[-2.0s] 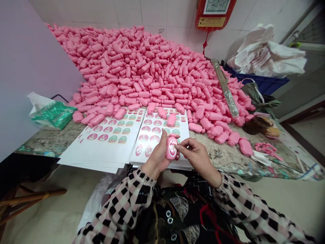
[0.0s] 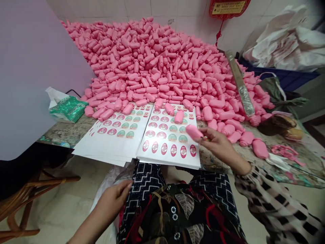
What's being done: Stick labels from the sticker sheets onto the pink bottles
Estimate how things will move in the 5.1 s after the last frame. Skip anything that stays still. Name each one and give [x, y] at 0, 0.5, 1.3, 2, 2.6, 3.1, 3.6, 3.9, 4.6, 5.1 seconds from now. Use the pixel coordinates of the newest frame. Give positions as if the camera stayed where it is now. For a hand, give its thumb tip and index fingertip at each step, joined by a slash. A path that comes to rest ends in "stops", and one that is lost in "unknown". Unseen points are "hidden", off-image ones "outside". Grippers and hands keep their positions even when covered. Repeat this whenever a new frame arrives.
pink plastic bottle: [194, 134] [184, 176] [197, 170] [195, 170] [195, 170] [182, 161] [180, 163] [180, 168] hidden hidden
oval pink sticker: [193, 150] [193, 150] [193, 150] [193, 150] [197, 143] [184, 154] [180, 158] [179, 160] hidden hidden
left hand: [134, 188]/[136, 187] [186, 170]/[192, 174] [191, 171]/[198, 157] [190, 172]/[200, 157] [190, 172]/[200, 159] [175, 138]/[189, 146] [174, 139]/[189, 145] [192, 171]/[188, 154] unknown
right hand: [199, 139]/[196, 130] [203, 160]/[194, 151] [201, 148]/[200, 149] [197, 148]/[201, 152] [199, 142]/[204, 145] [192, 153]/[195, 155] [186, 158]/[188, 160] [189, 160]/[191, 157] [222, 143]/[219, 137] [222, 134]/[223, 129]

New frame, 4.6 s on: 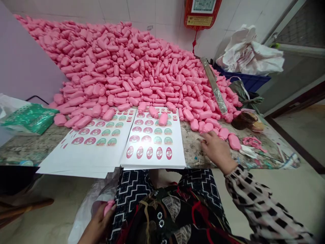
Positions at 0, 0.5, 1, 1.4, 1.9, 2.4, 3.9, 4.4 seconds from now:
pink plastic bottle: [208, 127] [208, 126] [204, 132] [167, 169] [162, 165] [169, 174] [149, 168] [154, 164]
oval pink sticker: [169, 153] [169, 153] [169, 153] [169, 153] [169, 153] [169, 153] [164, 153] [156, 163]
right hand: [203, 141]/[200, 136] [202, 133]/[203, 128] [207, 127]/[207, 125] [174, 159]/[171, 154] [177, 150]/[176, 150] [176, 150]/[176, 151] [169, 151]/[174, 153] [161, 163]/[164, 164]

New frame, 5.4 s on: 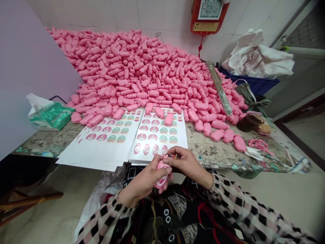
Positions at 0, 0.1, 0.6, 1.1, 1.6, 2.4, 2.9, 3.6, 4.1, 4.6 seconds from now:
pink plastic bottle: [162, 174] [156, 178] [112, 207] hidden hidden hidden hidden hidden hidden hidden
pink plastic bottle: [240, 144] [240, 144] [238, 137] [239, 137] [167, 171] [163, 165] [167, 167] [165, 169] [166, 169] [147, 166]
oval pink sticker: [162, 178] [155, 182] hidden hidden hidden hidden hidden hidden hidden hidden
left hand: [171, 168]/[169, 164] [165, 169]/[165, 169] [122, 203]/[119, 204] [109, 215]/[107, 216] [159, 172]/[158, 156] [166, 168]/[168, 159] [164, 170]/[171, 155] [166, 169]/[172, 153] [165, 171]/[171, 153] [154, 153]/[159, 148]
right hand: [166, 161]/[167, 155] [167, 163]/[168, 155] [234, 137]/[235, 136] [234, 138]/[237, 136] [166, 158]/[165, 151] [173, 147]/[172, 147] [172, 148]/[173, 149] [171, 150]/[171, 152] [168, 147]/[171, 149] [171, 144]/[175, 146]

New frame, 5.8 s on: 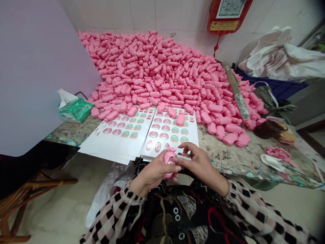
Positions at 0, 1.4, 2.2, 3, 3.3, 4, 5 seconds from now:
pink plastic bottle: [180, 119] [153, 166] [168, 165] [169, 167] [169, 166] [154, 165] [163, 157]
oval pink sticker: [167, 147] [167, 147] [167, 147] [167, 147] [166, 149] [172, 140] [164, 161]
left hand: [181, 168]/[176, 157] [155, 163]/[156, 158] [166, 170]/[172, 155] [166, 168]/[174, 152] [167, 168]/[173, 152] [155, 152]/[161, 148] [167, 147]/[171, 148]
right hand: [176, 159]/[178, 151] [157, 168]/[154, 156] [174, 145]/[174, 147] [173, 148]/[173, 151] [170, 147]/[173, 150] [177, 139]/[181, 142] [170, 157]/[173, 159]

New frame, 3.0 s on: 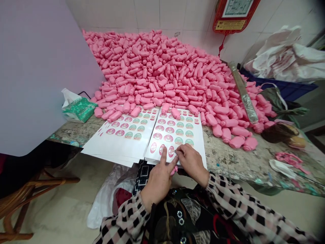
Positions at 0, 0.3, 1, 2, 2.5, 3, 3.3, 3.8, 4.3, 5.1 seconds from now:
pink plastic bottle: [174, 170] [174, 170] [159, 168] [169, 161] [157, 186] [125, 198] hidden hidden hidden hidden
pink plastic bottle: [176, 113] [176, 113] [176, 113] [176, 113] [176, 113] [176, 112] [177, 113] [157, 203] [163, 167] [165, 169]
oval pink sticker: [171, 151] [171, 152] [179, 144] [171, 167] [158, 187] hidden hidden hidden hidden hidden
left hand: [171, 171]/[179, 155] [171, 172]/[178, 155] [161, 156]/[166, 151] [173, 151]/[177, 151] [168, 193]/[169, 176] [124, 204]/[126, 201] [126, 204]/[127, 200] [165, 208]/[175, 189] [162, 170]/[166, 155] [162, 171]/[169, 154]
right hand: [178, 151]/[178, 153] [174, 150]/[178, 152] [184, 143]/[187, 145] [176, 162]/[179, 163] [165, 173]/[166, 166] [178, 117]/[180, 115] [177, 116]/[180, 115] [176, 195]/[163, 191] [169, 145]/[169, 145] [168, 148]/[169, 151]

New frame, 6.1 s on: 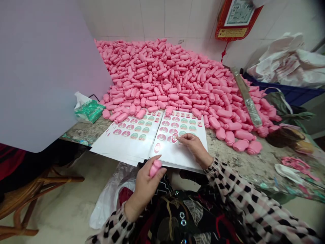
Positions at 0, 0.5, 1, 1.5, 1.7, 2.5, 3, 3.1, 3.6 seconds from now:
pink plastic bottle: [155, 169] [168, 157] [169, 157] [148, 178] [134, 192] hidden hidden hidden hidden
pink plastic bottle: [230, 138] [230, 138] [230, 138] [230, 138] [230, 138] [231, 137] [173, 174] [169, 185] [159, 163]
oval pink sticker: [174, 137] [170, 156] [169, 157] [146, 183] hidden hidden hidden hidden hidden
left hand: [163, 166]/[161, 156] [163, 141]/[175, 146] [163, 141]/[175, 146] [156, 184]/[154, 176] [143, 191]/[138, 194] unknown
right hand: [178, 138]/[180, 141] [174, 155]/[179, 157] [174, 156]/[177, 158] [188, 156]/[189, 153] [205, 146]/[204, 145] [228, 142]/[230, 139] [175, 169]/[176, 166] [170, 167]/[170, 164] [165, 144]/[165, 145]

